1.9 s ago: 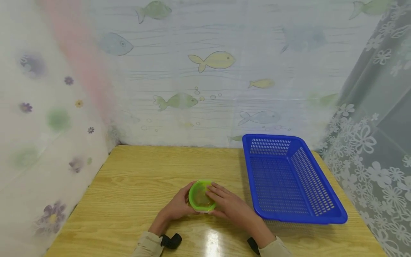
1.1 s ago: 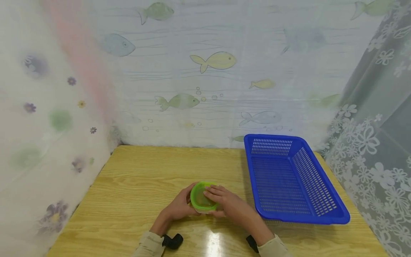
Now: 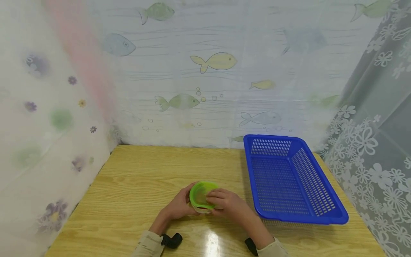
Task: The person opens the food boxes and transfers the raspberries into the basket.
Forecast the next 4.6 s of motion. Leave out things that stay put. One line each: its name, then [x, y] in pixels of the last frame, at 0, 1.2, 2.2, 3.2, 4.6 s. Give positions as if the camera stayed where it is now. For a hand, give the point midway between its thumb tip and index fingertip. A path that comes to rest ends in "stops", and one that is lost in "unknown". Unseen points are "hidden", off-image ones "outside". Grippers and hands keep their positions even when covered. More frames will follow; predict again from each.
green plastic lid: [205, 195] [204, 188] [208, 181] [211, 166] [218, 167]
right hand: [206, 206] [206, 195] [209, 184] [211, 161] [218, 159]

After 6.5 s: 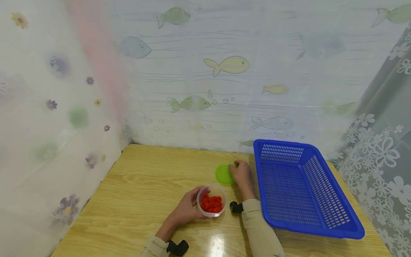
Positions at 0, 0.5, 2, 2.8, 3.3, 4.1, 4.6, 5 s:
right hand: [230, 164] [230, 162] [215, 170] [213, 188] [209, 195] [206, 196] [205, 200] [206, 205]

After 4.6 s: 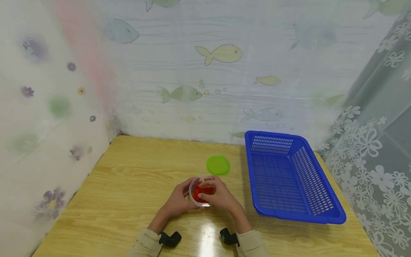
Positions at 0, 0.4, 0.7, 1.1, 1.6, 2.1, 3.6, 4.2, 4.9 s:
red raspberry: hidden hidden hidden hidden hidden [202, 186] [230, 165] [264, 151] [278, 144]
right hand: [197, 192] [198, 196] [197, 197] [196, 195] [197, 191] [199, 187] [229, 166] [262, 151] [276, 144]

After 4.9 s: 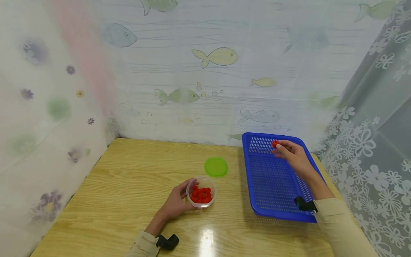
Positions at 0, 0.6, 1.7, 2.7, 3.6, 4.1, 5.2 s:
red raspberry: [275, 144] [272, 149] [265, 186] stops
right hand: [273, 145] [271, 149] [262, 147] [213, 171] [197, 187] [194, 188] [194, 194]

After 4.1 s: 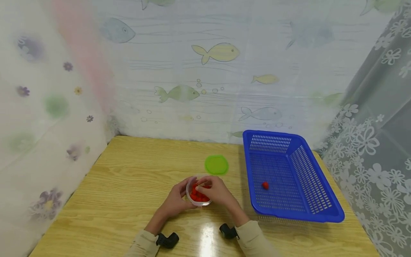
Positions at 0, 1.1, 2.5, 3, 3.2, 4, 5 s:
red raspberry: hidden hidden [201, 179] [202, 175] [201, 176] [202, 172] [238, 153]
right hand: [194, 187] [194, 193] [199, 182] [200, 177] [199, 178] [200, 174] [237, 156]

